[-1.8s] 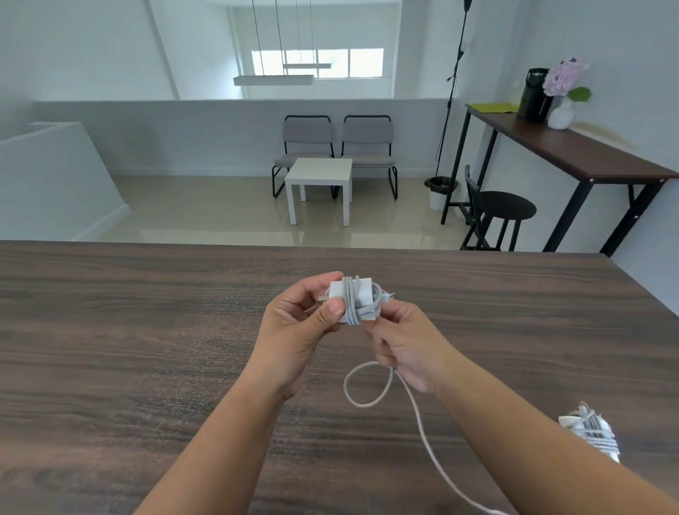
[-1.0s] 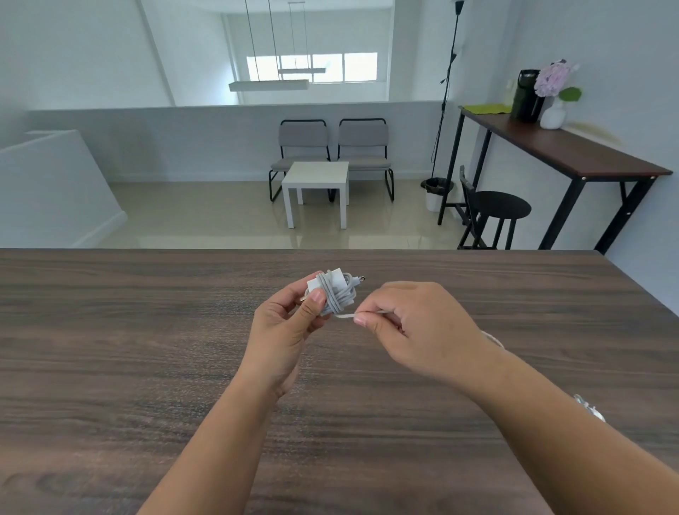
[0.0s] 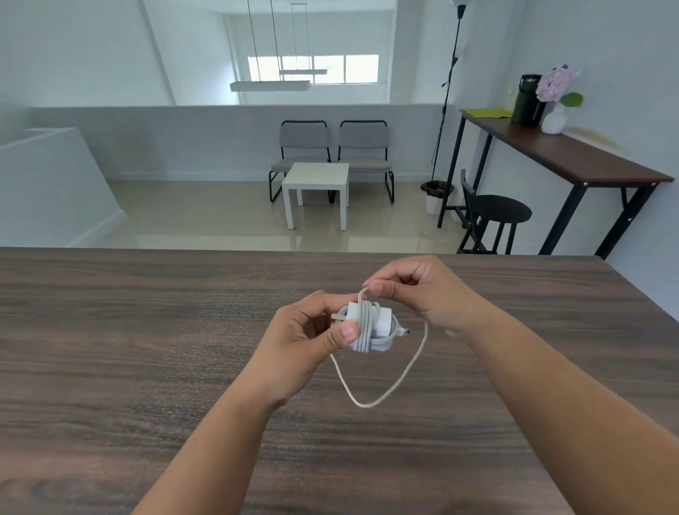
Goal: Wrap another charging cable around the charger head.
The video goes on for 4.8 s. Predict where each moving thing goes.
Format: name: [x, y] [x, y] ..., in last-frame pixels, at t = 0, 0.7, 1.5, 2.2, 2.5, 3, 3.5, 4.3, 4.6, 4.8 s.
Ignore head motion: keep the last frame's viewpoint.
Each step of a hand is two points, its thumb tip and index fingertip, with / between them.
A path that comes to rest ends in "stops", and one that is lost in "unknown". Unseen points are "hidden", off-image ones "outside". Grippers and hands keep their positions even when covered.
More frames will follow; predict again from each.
white charger with grey-white cable: [368, 326] [347, 294] [349, 301] [323, 290] [347, 310] [373, 332] [372, 333] [361, 320] [368, 335] [377, 342]
left hand: [362, 324]/[365, 305] [333, 301]/[332, 280] [330, 294]/[334, 293] [301, 288]/[317, 283] [336, 307]/[336, 297] [362, 330]/[364, 316] [357, 324]/[367, 313] [349, 318]/[348, 305] [359, 331]/[363, 319] [362, 334]/[368, 323]
right hand: [361, 286]/[358, 285] [361, 340]/[361, 350] [362, 345]/[361, 360] [380, 326]/[382, 342] [380, 319]/[384, 334] [381, 300]/[387, 306] [379, 298]/[385, 321] [378, 326]/[388, 338] [376, 320]/[399, 330] [377, 314]/[408, 321]

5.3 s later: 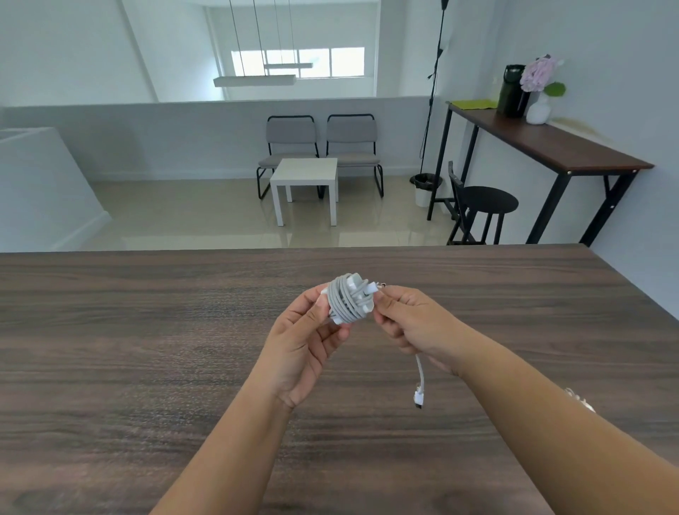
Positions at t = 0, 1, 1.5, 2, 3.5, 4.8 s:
white charger with grey-white cable: [350, 297] [346, 292] [359, 315] [366, 305] [362, 297] [365, 298]
left hand: [334, 293]/[343, 285] [330, 295]/[330, 288] [358, 323]/[352, 299] [370, 326]/[360, 301] [385, 329]/[355, 275] [388, 319]/[361, 271]
right hand: [370, 289]/[378, 321] [364, 324]/[361, 327] [376, 306]/[378, 313] [386, 291]/[385, 292] [395, 299]/[398, 292] [402, 299]/[404, 298]

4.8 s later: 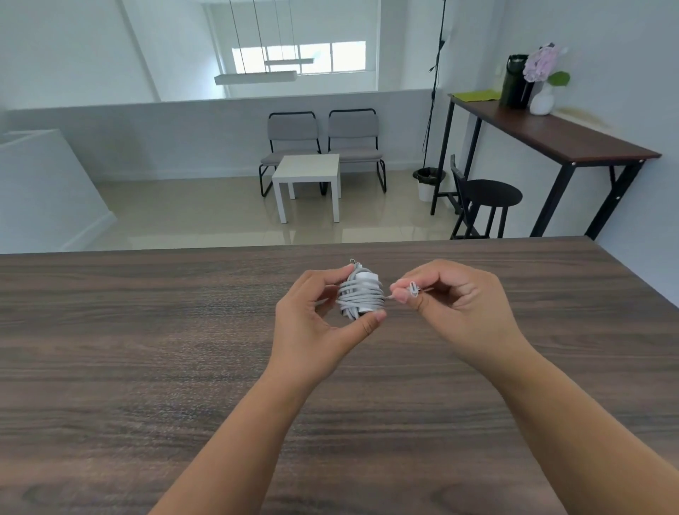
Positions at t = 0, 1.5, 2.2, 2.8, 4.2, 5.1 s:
white charger with grey-white cable: [360, 293] [370, 303] [372, 296] [373, 297] [373, 307] [374, 310]
left hand: [384, 314]/[356, 267] [390, 324]/[365, 296] [391, 317]/[371, 286] [391, 320]/[373, 282] [388, 333]/[366, 282] [385, 337]/[373, 282]
right hand: [397, 294]/[399, 292] [388, 292]/[371, 284] [385, 278]/[378, 270] [382, 291]/[376, 287] [388, 306]/[380, 280] [396, 309]/[382, 289]

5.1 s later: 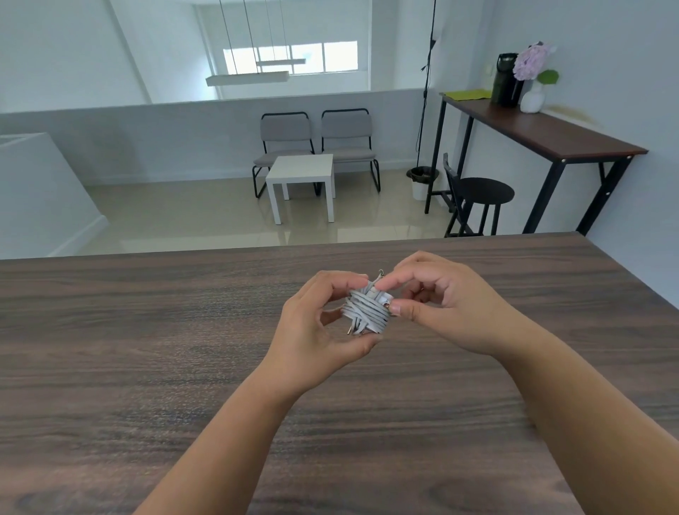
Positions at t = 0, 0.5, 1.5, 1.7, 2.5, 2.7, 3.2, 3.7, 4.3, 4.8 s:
white charger with grey-white cable: [367, 309] [370, 310] [371, 314] [369, 308] [365, 302] [363, 304] [366, 309] [368, 313] [375, 323] [375, 325]
left hand: [378, 336]/[365, 281] [381, 335]/[378, 285] [381, 334]/[375, 282] [379, 329]/[369, 278] [372, 322]/[358, 283] [378, 321]/[356, 285] [392, 333]/[358, 287] [388, 336]/[371, 296] [393, 346]/[370, 301] [392, 351]/[372, 308]
right hand: [389, 308]/[375, 287] [394, 309]/[377, 295] [382, 305]/[390, 302] [385, 308]/[382, 292] [370, 308]/[376, 277] [373, 308]/[376, 283] [405, 296]/[404, 281] [385, 314]/[385, 303] [393, 316]/[384, 304] [397, 321]/[382, 306]

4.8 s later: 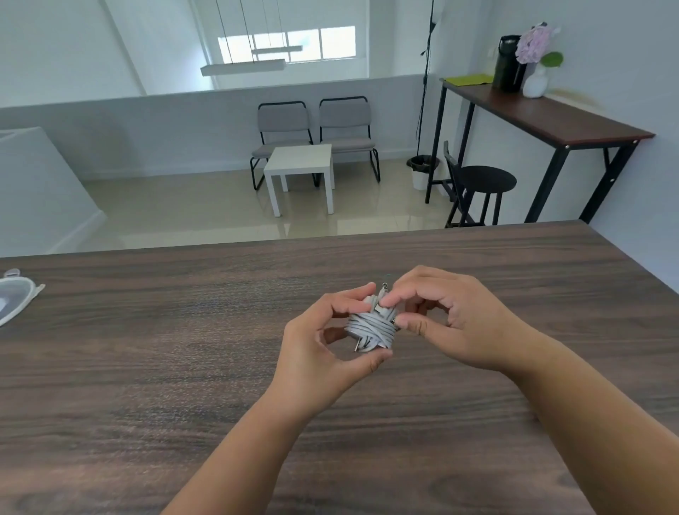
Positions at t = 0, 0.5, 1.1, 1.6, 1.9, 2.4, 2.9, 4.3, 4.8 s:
white charger with grey-white cable: [372, 323] [369, 317] [365, 314] [373, 336] [369, 339] [377, 350] [364, 333] [359, 312] [363, 319]
left hand: [390, 349]/[369, 306] [382, 333]/[372, 303] [377, 329]/[368, 306] [391, 357]/[371, 308] [387, 358]/[368, 314] [394, 375]/[378, 326] [379, 362]/[362, 319] [355, 303]/[360, 294] [361, 306]/[369, 295]
right hand: [395, 317]/[380, 302] [380, 302]/[381, 290] [373, 303]/[370, 298] [383, 322]/[391, 322] [377, 325]/[381, 327] [389, 336]/[392, 339] [389, 329]/[392, 319] [402, 290]/[397, 296] [372, 327]/[371, 296]

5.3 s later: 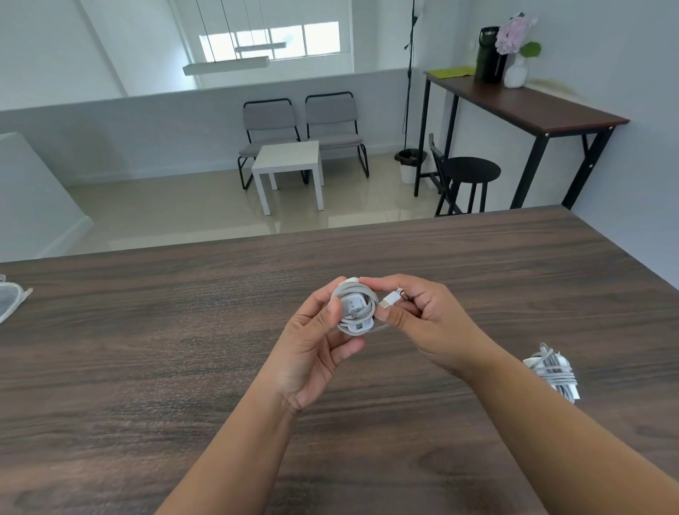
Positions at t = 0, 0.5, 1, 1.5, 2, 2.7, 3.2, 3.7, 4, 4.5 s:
white charger with grey-white cable: [355, 307] [359, 300] [355, 302] [323, 278] [314, 265] [346, 314] [354, 305] [356, 314] stops
left hand: [346, 304]/[357, 281] [364, 300]/[355, 276] [379, 334]/[357, 286] [334, 289]/[332, 267] [323, 270]/[324, 261] [352, 338]/[352, 297] [363, 332]/[364, 292] [365, 337]/[374, 292] [363, 342]/[372, 300] [366, 342]/[377, 302]
right hand: [374, 310]/[360, 283] [379, 303]/[365, 277] [378, 303]/[362, 280] [405, 273]/[395, 299] [385, 293]/[359, 298] [387, 263]/[362, 266] [389, 288]/[385, 269] [388, 301]/[376, 276] [386, 307]/[378, 293] [373, 316]/[370, 318]

